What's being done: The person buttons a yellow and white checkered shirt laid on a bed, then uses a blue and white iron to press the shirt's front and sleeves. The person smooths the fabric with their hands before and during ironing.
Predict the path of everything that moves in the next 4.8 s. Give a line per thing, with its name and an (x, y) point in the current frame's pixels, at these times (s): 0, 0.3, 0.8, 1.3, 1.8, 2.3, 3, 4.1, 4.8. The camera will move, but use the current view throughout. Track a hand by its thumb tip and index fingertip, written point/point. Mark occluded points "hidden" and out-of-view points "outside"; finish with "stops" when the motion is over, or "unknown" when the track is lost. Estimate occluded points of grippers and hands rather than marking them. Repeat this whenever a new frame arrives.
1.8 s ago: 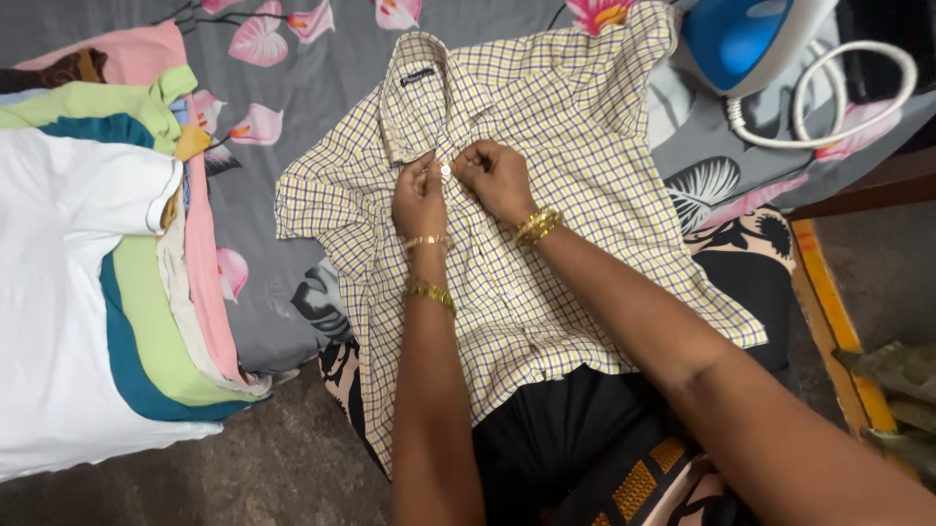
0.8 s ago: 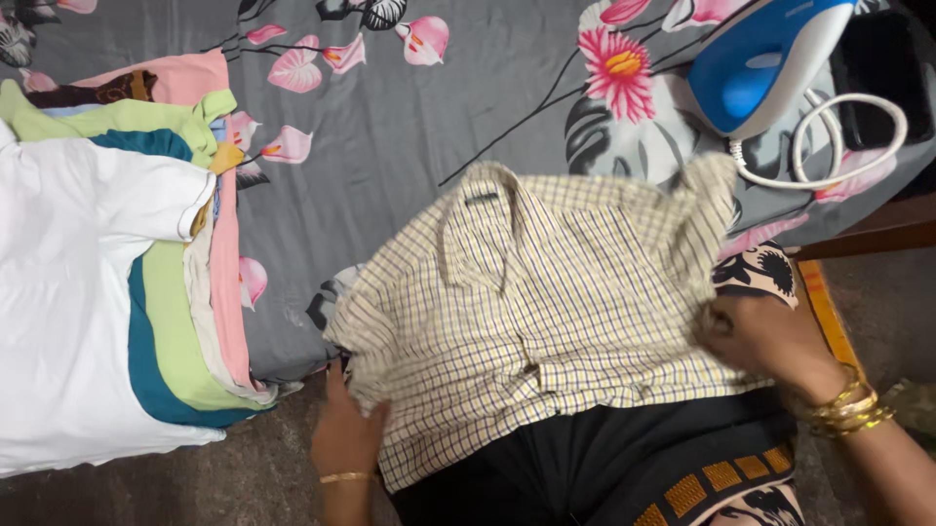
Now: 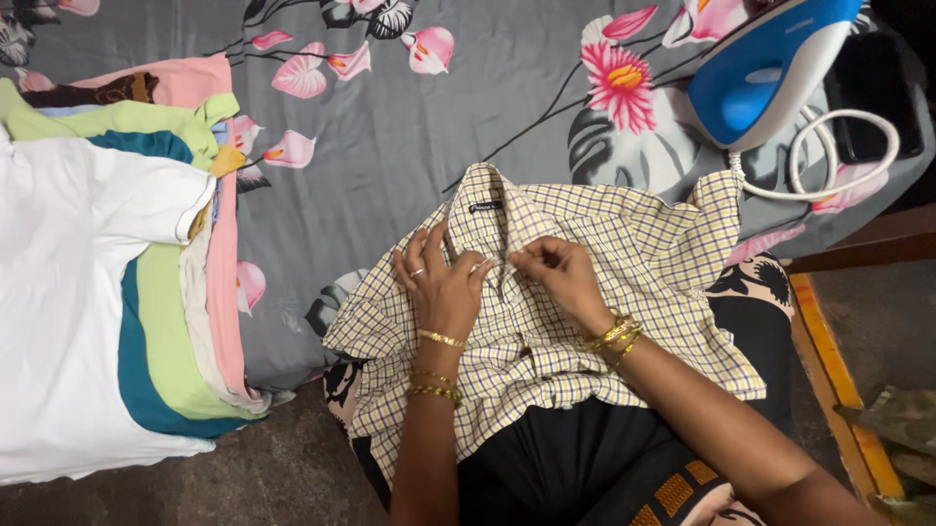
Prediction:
right hand: (516, 259)/(518, 261) (499, 266)/(501, 268) (495, 264)/(502, 271) (500, 263)/(501, 266) (501, 266)/(498, 262) (493, 269)/(499, 263) (492, 272)/(513, 272) (494, 274)/(512, 261) (495, 284)/(512, 271)

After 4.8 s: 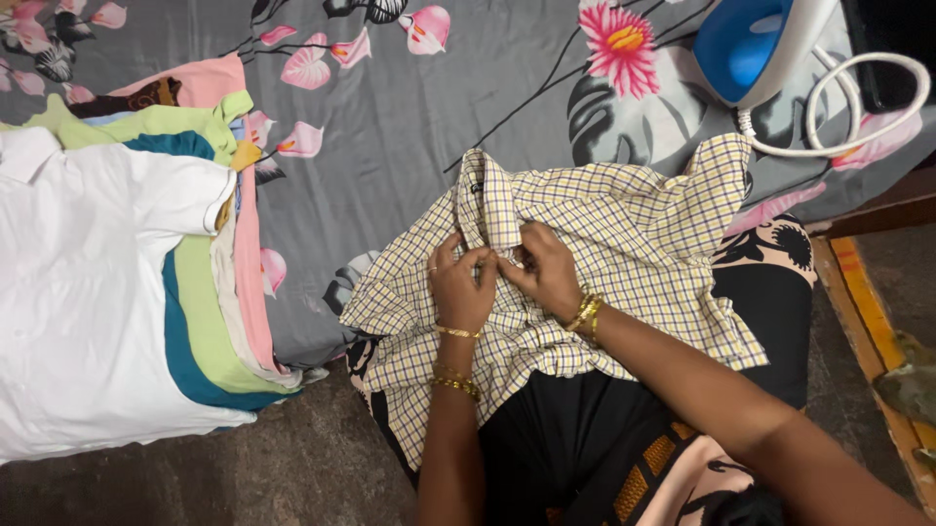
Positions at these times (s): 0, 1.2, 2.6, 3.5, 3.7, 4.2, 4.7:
yellow and white checkered shirt: (532, 301) (544, 304) stops
left hand: (493, 257)/(486, 252) (500, 259)/(493, 259) (533, 287)/(510, 261) (519, 272)/(509, 264) (523, 277)/(510, 270) (502, 265)/(502, 271) (505, 261)/(505, 268)
right hand: (502, 259)/(518, 245) (533, 276)/(523, 264) (532, 274)/(527, 261) (531, 268)/(523, 257) (531, 271)/(522, 256) (524, 284)/(515, 267) (527, 282)/(520, 266)

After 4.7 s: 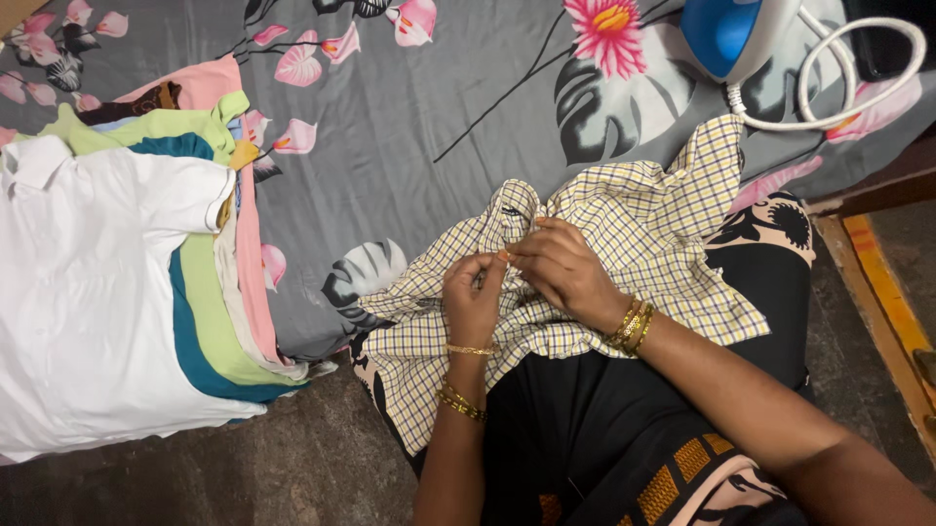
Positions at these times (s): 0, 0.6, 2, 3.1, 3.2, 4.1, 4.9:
right hand: (522, 277)/(514, 261) (535, 259)/(520, 252) (525, 263)/(518, 251) (513, 270)/(511, 253) (515, 272)/(514, 254) (524, 285)/(517, 272) (520, 279)/(511, 267)

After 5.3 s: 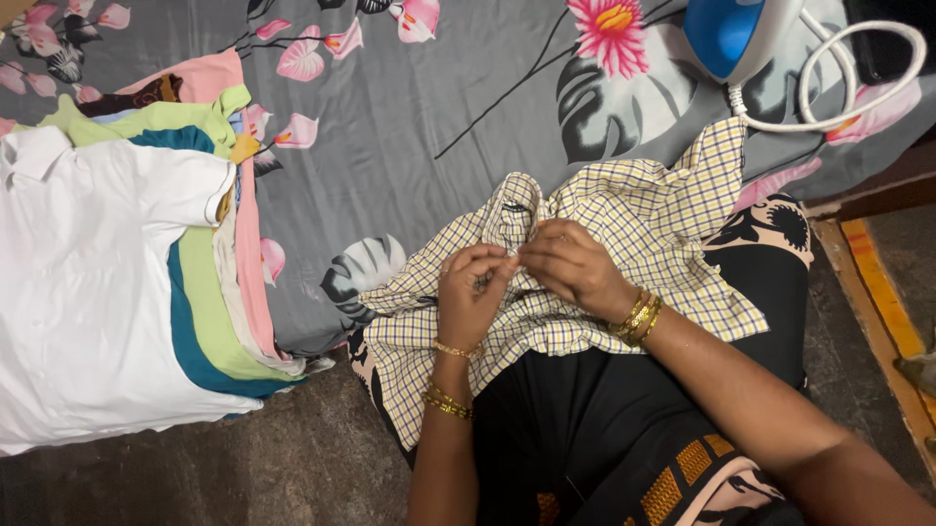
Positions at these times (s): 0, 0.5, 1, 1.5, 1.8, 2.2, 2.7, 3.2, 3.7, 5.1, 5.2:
yellow and white checkered shirt: (547, 297) (549, 295) (548, 295) (547, 295) (548, 294) (547, 296) (549, 297) (549, 295) (555, 296) (544, 283) (530, 262)
left hand: (520, 267)/(509, 263) (516, 261)/(511, 259) (511, 263)/(509, 256) (513, 260)/(512, 254) (513, 260)/(510, 257) (513, 257)/(509, 255) (513, 256)/(512, 258) (516, 255)/(518, 259) (521, 257)/(519, 261) (392, 250)/(385, 240) (366, 236)/(358, 224)
right hand: (526, 275)/(516, 255) (524, 263)/(522, 249) (529, 255)/(522, 248) (527, 255)/(523, 245) (530, 254)/(525, 245) (534, 257)/(527, 248) (531, 256)/(527, 249) (535, 256)/(528, 248) (534, 258)/(529, 256) (681, 110)/(693, 105) (688, 73)/(701, 74)

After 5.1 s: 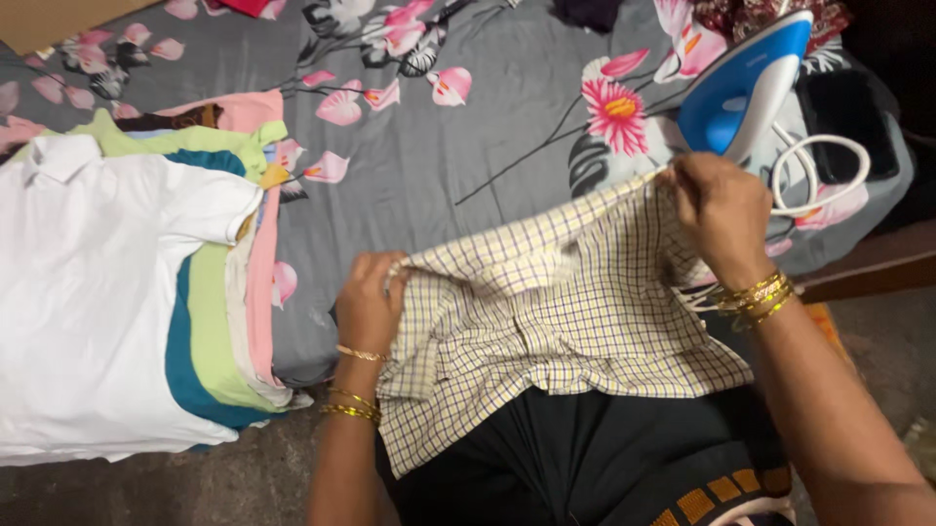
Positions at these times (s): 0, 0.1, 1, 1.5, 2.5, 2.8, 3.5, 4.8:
yellow and white checkered shirt: (544, 314) (537, 291) (535, 283) (536, 277) (466, 129) (466, 131) (493, 143) (500, 146)
left hand: (406, 270)/(399, 260) (388, 252)/(381, 240) (351, 315)/(315, 288) (277, 283)/(272, 280) (360, 252)/(327, 235) (351, 270)/(335, 274) (366, 297)/(353, 305) (509, 292)/(511, 274)
right hand: (671, 177)/(680, 174) (682, 147)/(692, 149) (772, 133)/(765, 116) (815, 123)/(803, 109) (580, 159)/(584, 127) (626, 177)/(637, 169) (660, 208)/(666, 216) (590, 280)/(578, 281)

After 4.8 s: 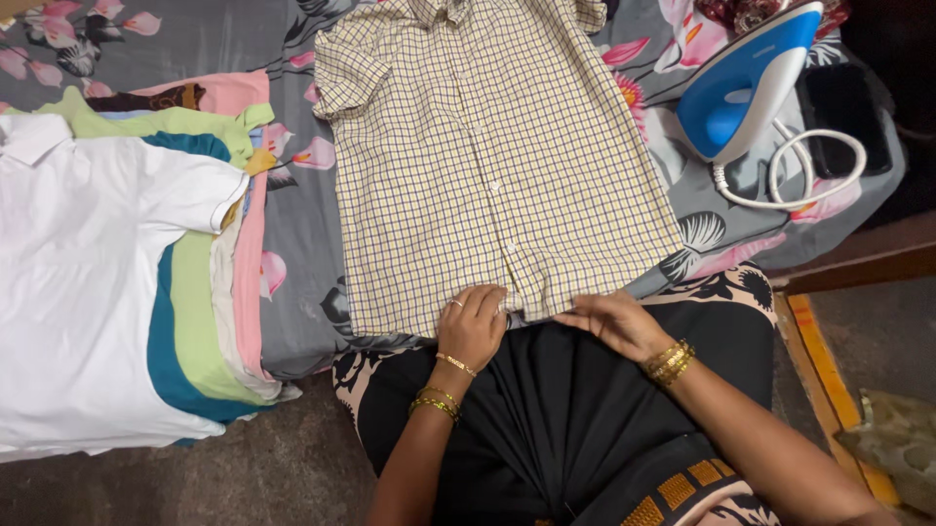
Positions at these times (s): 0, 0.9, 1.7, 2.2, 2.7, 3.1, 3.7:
left hand: (499, 309)/(502, 290) (515, 333)/(524, 317) (505, 279)/(495, 260) (376, 287)/(329, 276) (513, 298)/(495, 262) (536, 270)/(505, 234) (538, 280)/(511, 242)
right hand: (582, 296)/(570, 298) (568, 317)/(558, 327) (545, 268)/(544, 247) (605, 211)/(637, 171) (524, 299)/(518, 251) (451, 198)/(462, 152) (429, 156)/(451, 115)

